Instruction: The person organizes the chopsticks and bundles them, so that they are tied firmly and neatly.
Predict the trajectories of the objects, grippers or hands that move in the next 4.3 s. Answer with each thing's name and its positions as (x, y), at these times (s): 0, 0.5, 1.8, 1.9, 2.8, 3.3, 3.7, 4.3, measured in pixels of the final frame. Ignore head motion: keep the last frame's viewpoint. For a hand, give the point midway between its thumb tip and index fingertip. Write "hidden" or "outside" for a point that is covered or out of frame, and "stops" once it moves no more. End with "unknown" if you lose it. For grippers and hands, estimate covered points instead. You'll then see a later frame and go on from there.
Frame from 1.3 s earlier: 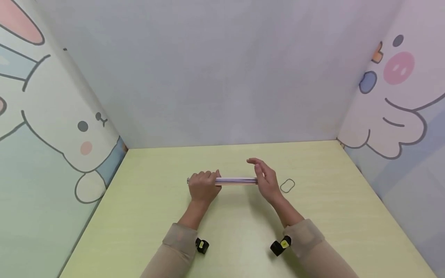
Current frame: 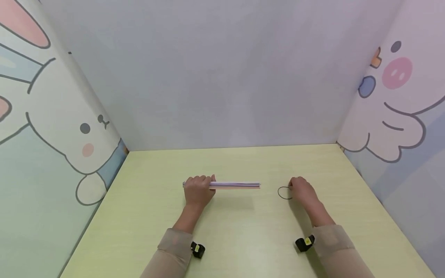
bunch of pastel chopsticks: (222, 185) (222, 182) (222, 174) (222, 174) (224, 176) (225, 180) (228, 184) (220, 179)
dark elastic band: (285, 192) (267, 177) (247, 182) (246, 183) (248, 177) (255, 178) (257, 187) (250, 183)
right hand: (294, 189) (272, 176) (238, 205) (234, 207) (248, 183) (258, 180) (257, 184) (251, 195)

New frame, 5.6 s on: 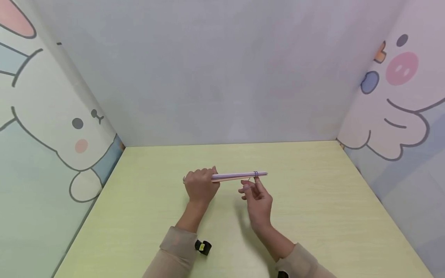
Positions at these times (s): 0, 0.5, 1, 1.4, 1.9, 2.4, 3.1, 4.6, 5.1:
bunch of pastel chopsticks: (225, 177) (223, 177) (223, 178) (223, 181) (224, 183) (223, 182) (226, 184) (227, 183) (231, 185)
dark elastic band: (254, 177) (251, 176) (252, 176) (252, 183) (252, 185) (247, 183) stops
left hand: (209, 175) (208, 175) (207, 174) (207, 177) (208, 177) (206, 176) (210, 178) (213, 178) (218, 180)
right hand: (249, 181) (252, 179) (259, 177) (256, 179) (253, 187) (252, 185) (247, 188) (252, 188) (248, 190)

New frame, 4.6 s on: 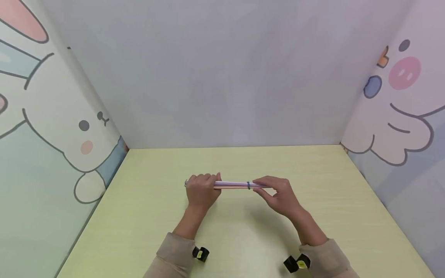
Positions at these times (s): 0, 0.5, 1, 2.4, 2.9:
dark elastic band: (249, 185) (250, 189) (246, 188) (244, 185) (240, 183)
right hand: (254, 190) (249, 193) (250, 193) (243, 188) (244, 187)

